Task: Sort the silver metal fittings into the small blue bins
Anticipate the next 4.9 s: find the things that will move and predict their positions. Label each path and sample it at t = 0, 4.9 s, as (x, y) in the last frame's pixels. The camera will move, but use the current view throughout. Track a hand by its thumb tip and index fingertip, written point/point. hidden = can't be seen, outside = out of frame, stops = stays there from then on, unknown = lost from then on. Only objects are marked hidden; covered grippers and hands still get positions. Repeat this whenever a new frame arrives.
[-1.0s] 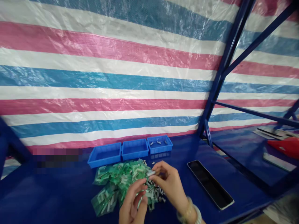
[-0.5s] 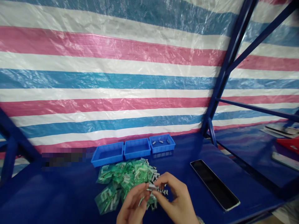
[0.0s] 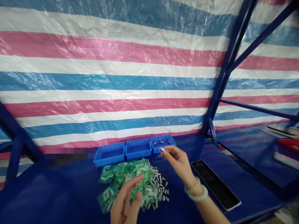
right hand: (163, 151)/(162, 151) (157, 207)/(158, 205)

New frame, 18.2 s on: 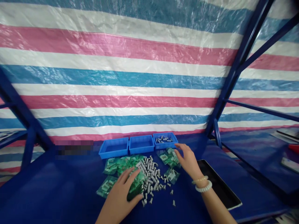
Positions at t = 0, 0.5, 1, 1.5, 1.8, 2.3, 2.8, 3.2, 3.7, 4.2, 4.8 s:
silver metal fitting: hidden hidden hidden hidden hidden hidden (142, 182) (154, 191) (155, 192) (166, 139) hidden
bunch of green plastic bags: (137, 182) (138, 178) (130, 181) (138, 165) (174, 165) (177, 159) stops
left hand: (136, 190)/(139, 170) (127, 181)/(135, 176) (124, 175)/(126, 175) (125, 190)/(125, 171) (131, 187)/(131, 173) (136, 181)/(141, 178) (136, 182)/(140, 184) (146, 195)/(150, 197) unknown
right hand: (174, 150)/(172, 146) (139, 187)/(134, 168) (130, 200)/(125, 171) (143, 164)/(138, 161) (172, 161)/(168, 154) (174, 202)/(167, 195) (167, 182)/(160, 181) (156, 190)/(152, 190) (155, 197)/(154, 197) (169, 144)/(163, 139) (161, 178)/(157, 174)

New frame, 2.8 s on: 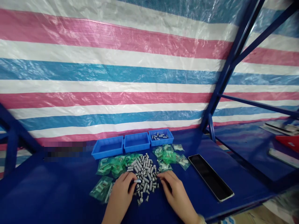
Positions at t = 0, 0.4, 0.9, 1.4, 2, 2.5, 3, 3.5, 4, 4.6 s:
silver metal fitting: (137, 181) (149, 191) (149, 193) (161, 137) hidden hidden hidden hidden hidden hidden
silver metal fitting: hidden hidden hidden hidden hidden hidden (153, 176) (153, 196) (161, 161) hidden
left hand: (131, 182)/(136, 183) (141, 195)/(145, 197) unknown
right hand: (163, 180)/(156, 179) (151, 189)/(148, 189) (150, 198)/(148, 197) (164, 142)/(158, 137) (156, 176)/(152, 173) (157, 189)/(151, 182) (157, 181)/(154, 177) (155, 198)/(152, 192) (161, 163)/(161, 159) (160, 165)/(156, 165)

